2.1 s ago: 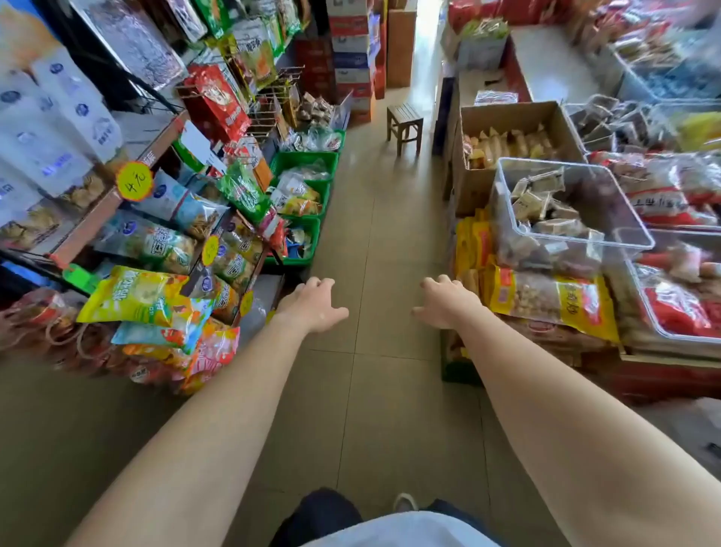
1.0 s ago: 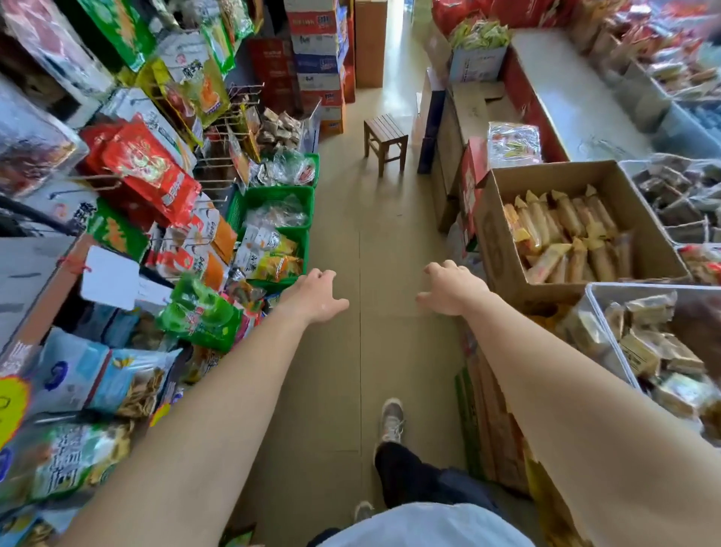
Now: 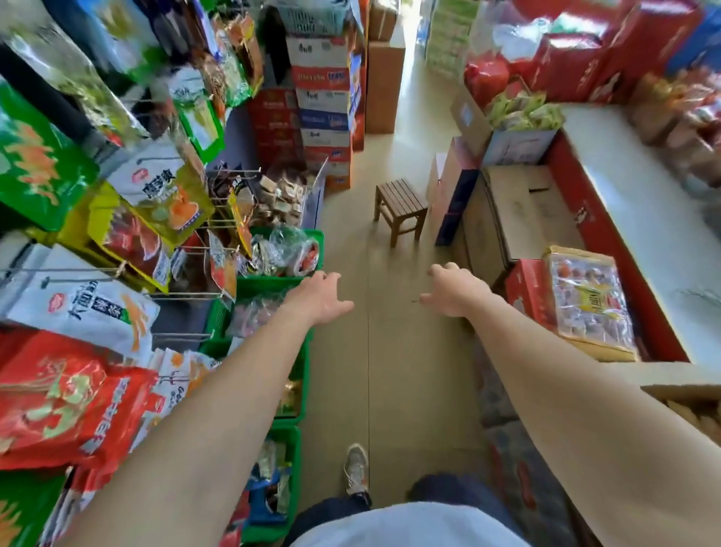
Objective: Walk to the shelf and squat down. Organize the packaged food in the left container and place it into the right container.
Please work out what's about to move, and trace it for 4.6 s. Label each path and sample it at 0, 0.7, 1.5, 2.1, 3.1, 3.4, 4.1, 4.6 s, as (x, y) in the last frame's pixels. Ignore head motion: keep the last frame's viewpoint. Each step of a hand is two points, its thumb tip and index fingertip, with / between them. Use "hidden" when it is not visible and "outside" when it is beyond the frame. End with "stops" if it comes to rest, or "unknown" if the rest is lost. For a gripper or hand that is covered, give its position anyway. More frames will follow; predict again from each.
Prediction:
left hand: (352, 302)/(335, 273) (367, 164)/(355, 153) (358, 88)/(348, 84) (337, 60)/(327, 61) (293, 66)/(280, 76) (299, 72)/(290, 82) (295, 118)/(283, 128) (282, 167)/(270, 172)
right hand: (421, 297)/(431, 271) (417, 162)/(425, 154) (396, 86)/(402, 81) (364, 53)/(368, 52) (295, 53)/(290, 56) (295, 63)/(287, 69) (292, 100)/(280, 104) (283, 155)/(273, 155)

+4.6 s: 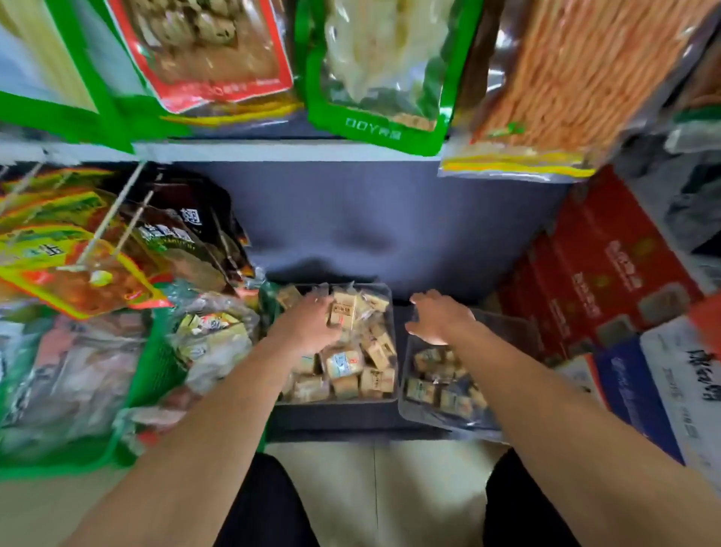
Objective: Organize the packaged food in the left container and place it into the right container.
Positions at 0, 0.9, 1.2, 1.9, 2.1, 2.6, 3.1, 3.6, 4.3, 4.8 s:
green-label cracker packet: hidden (460, 340) (460, 340) (432, 332) stops
green-label cracker packet: hidden (428, 359) (428, 359) (428, 359) (428, 359) (428, 359) (438, 362) (449, 341) (433, 342) (438, 346)
cracker packet with barcode: hidden (441, 372) (441, 372) (441, 372) (441, 372) (459, 386) stops
left hand: (344, 329)/(331, 304) (441, 367)/(435, 334) (443, 340)/(443, 317) (422, 336)/(429, 318) (421, 337)/(427, 319) (433, 343)/(439, 333) (428, 372)/(440, 343) (447, 347)/(437, 323) (414, 320)/(417, 309) (415, 322)/(418, 312)
right hand: (407, 324)/(415, 299) (489, 357)/(498, 329) (468, 344)/(476, 325) (437, 333)/(441, 330) (443, 331)/(446, 326) (463, 370)/(467, 371) (478, 358)/(473, 357) (447, 356)/(449, 343) (434, 341)/(441, 335) (423, 408)/(423, 385)

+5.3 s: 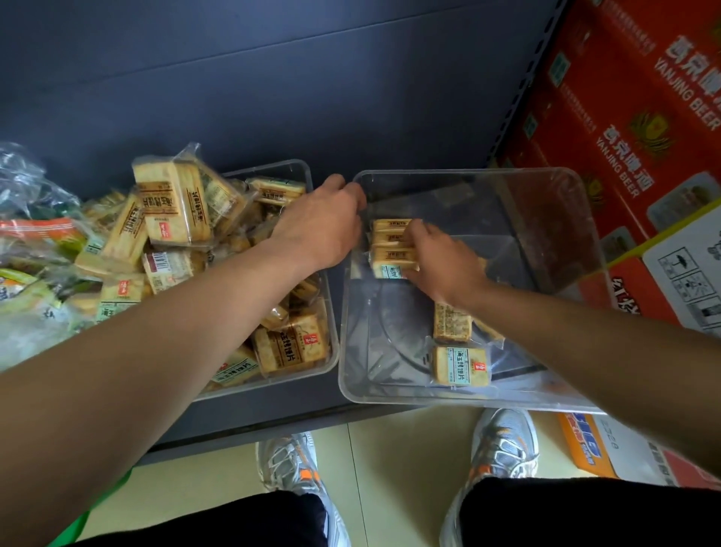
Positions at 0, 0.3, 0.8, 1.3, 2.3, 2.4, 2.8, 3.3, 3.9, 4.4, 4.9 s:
clear plastic container: (473, 289) (471, 289) (469, 285) (469, 285) (447, 257) stops
green-label cracker packet: (393, 263) (395, 264) (372, 242) stops
green-label cracker packet: (461, 365) (461, 365) (455, 365) (415, 308) (381, 268) stops
brown-label cracker packet: (172, 202) (172, 202) (172, 202) (172, 202) (172, 202) (172, 202) (172, 202) (172, 202) (169, 180) (278, 154) (282, 198)
brown-label cracker packet: (126, 230) (126, 230) (126, 230) (126, 230) (126, 230) (126, 230) (126, 230) (128, 227) (131, 224) (80, 186) (127, 224)
left hand: (354, 213)/(361, 197) (360, 222)/(361, 196) (420, 338)/(418, 321) (359, 285)/(358, 250) (363, 317)/(346, 246) (363, 315)/(348, 247) (371, 274)/(361, 235) (111, 219)/(86, 180) (146, 249)/(130, 207) (75, 209)/(61, 183) (94, 244)/(95, 240)
right hand: (402, 274)/(408, 242) (403, 274)/(415, 240) (463, 374)/(467, 339) (426, 315)/(431, 300) (402, 274)/(403, 264) (397, 272)/(392, 263) (402, 259)/(395, 258) (249, 185)/(241, 175) (161, 186)/(172, 151) (268, 131)/(272, 102) (275, 168)/(278, 155)

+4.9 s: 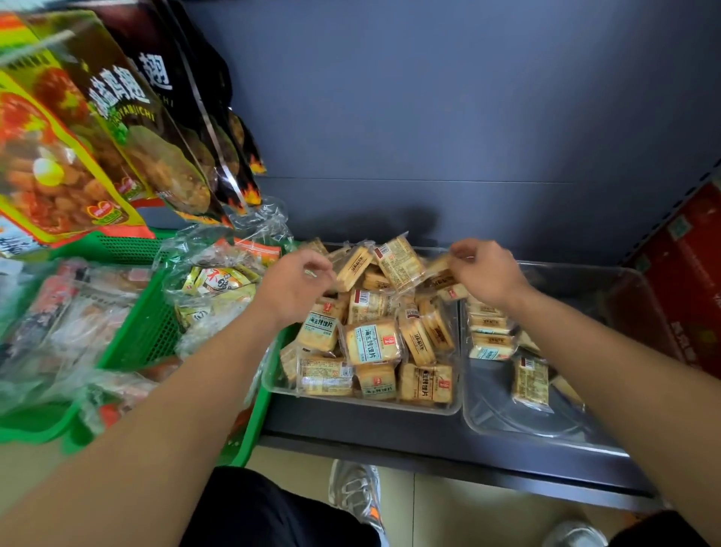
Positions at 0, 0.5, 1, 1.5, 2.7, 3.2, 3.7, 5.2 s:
green-label cracker packet: (320, 325) (322, 325) (318, 321) (296, 300) (467, 314) (493, 325) (489, 371) hidden
green-label cracker packet: (373, 342) (373, 342) (373, 342) (369, 354) (485, 366) (510, 371) hidden hidden
left hand: (336, 276)/(336, 274) (327, 330)/(312, 297) (320, 330)/(313, 308) (297, 304)/(294, 282) (469, 314)/(476, 283) (498, 329)/(503, 292) (466, 307)/(469, 286) (298, 359)/(304, 340)
right hand: (452, 258)/(451, 248) (458, 287)/(450, 249) (412, 292)/(411, 272) (372, 368)/(365, 325) (495, 367)/(495, 346) (516, 335)/(503, 285) (508, 384)/(502, 363) (370, 385)/(370, 351)

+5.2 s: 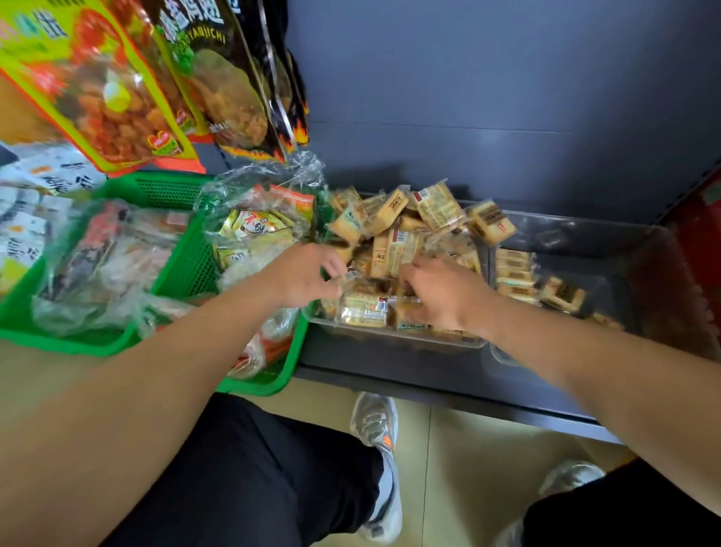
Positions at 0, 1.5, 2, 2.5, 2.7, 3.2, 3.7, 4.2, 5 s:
green-label cracker packet: (410, 315) (521, 337) stops
green-label cracker packet: hidden (421, 289) (459, 273) (443, 272) (407, 301) (390, 305) (397, 306) (416, 239) (395, 191)
cracker packet with barcode: (347, 285) (347, 285) (347, 285) (347, 285) (347, 285) (344, 279) (325, 267) (331, 278) (330, 281)
left hand: (340, 289)/(345, 274) (347, 314)/(347, 297) (352, 295)/(355, 286) (327, 273)/(329, 260) (335, 288)/(334, 264) (343, 293)/(334, 264) (323, 265)/(319, 250) (328, 268)/(328, 260) (334, 214)/(328, 204)
right hand: (406, 315)/(407, 285) (431, 282)/(429, 261) (464, 260)/(465, 251) (449, 263)/(449, 242) (409, 283)/(397, 256) (396, 291)/(389, 269) (401, 296)/(397, 271) (428, 239)/(439, 214) (406, 192)/(407, 172)

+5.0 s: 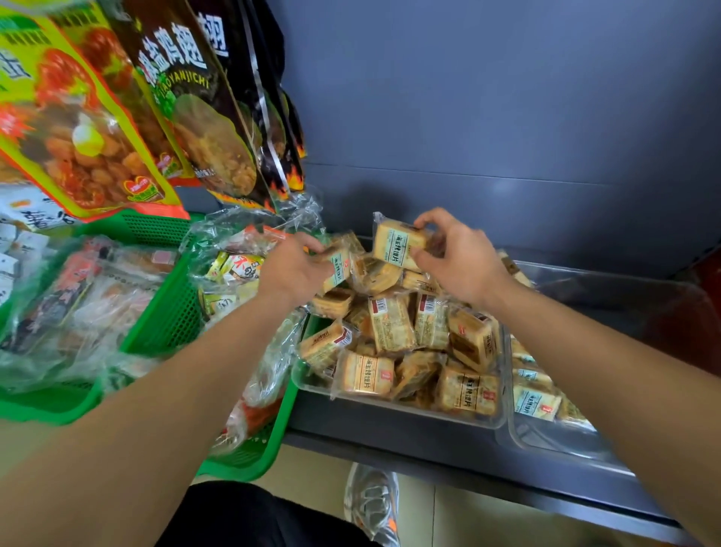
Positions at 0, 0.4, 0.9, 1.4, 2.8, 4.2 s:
green-label cracker packet: (399, 245) (460, 248) (607, 362) (536, 398) (528, 393) (528, 393)
green-label cracker packet: (335, 268) (346, 271) (526, 306) (546, 321) (536, 419) (530, 417)
left hand: (331, 266)/(325, 254) (328, 266)/(322, 254) (519, 288)/(513, 273) (532, 305)/(537, 290) (559, 315)/(560, 306) (554, 317)/(555, 311)
right hand: (412, 247)/(413, 225) (480, 253)/(482, 226) (624, 378)/(614, 347) (547, 419)/(550, 396) (547, 427)/(551, 429) (545, 428)/(534, 409)

